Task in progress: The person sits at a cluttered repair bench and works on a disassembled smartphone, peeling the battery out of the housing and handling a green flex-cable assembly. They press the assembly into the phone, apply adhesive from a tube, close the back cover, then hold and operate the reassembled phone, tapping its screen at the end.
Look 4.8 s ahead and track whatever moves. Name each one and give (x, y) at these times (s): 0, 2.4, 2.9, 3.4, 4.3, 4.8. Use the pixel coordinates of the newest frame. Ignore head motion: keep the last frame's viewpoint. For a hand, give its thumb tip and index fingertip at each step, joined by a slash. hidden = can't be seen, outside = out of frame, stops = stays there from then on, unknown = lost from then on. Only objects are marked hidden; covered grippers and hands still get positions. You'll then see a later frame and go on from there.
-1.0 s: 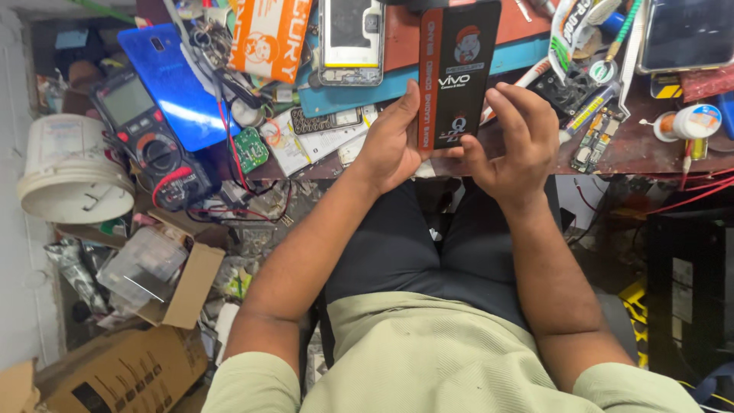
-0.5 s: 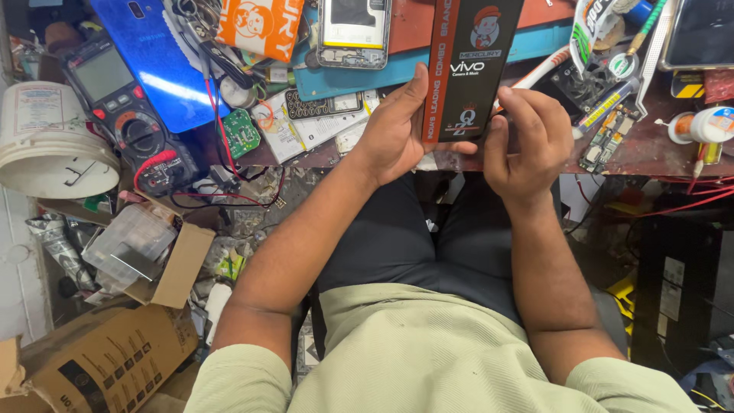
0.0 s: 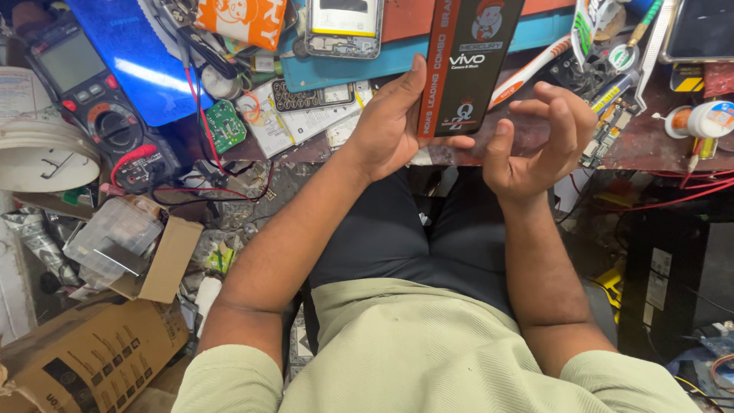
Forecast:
smartphone with red-striped screen film: (464, 60) (470, 50) (466, 51) (464, 52) (450, 51) (436, 42)
left hand: (410, 59)/(464, 69) (419, 53)/(468, 58) (412, 55)/(465, 66) (411, 54)/(463, 65) (404, 56)/(457, 59) (389, 47)/(453, 45)

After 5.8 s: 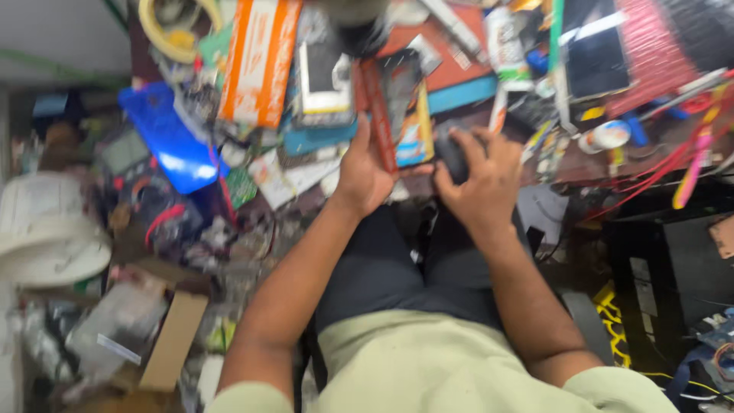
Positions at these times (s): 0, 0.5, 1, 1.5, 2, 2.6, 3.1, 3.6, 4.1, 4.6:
smartphone with red-striped screen film: (397, 110) (412, 111) (405, 118) (398, 113) stops
left hand: (367, 119)/(407, 104) (398, 133)/(414, 113) (396, 158)/(405, 107) (394, 143)/(405, 108) stops
right hand: (442, 165)/(457, 132) (445, 163)/(449, 135) (439, 166)/(444, 140) (436, 161)/(442, 134) stops

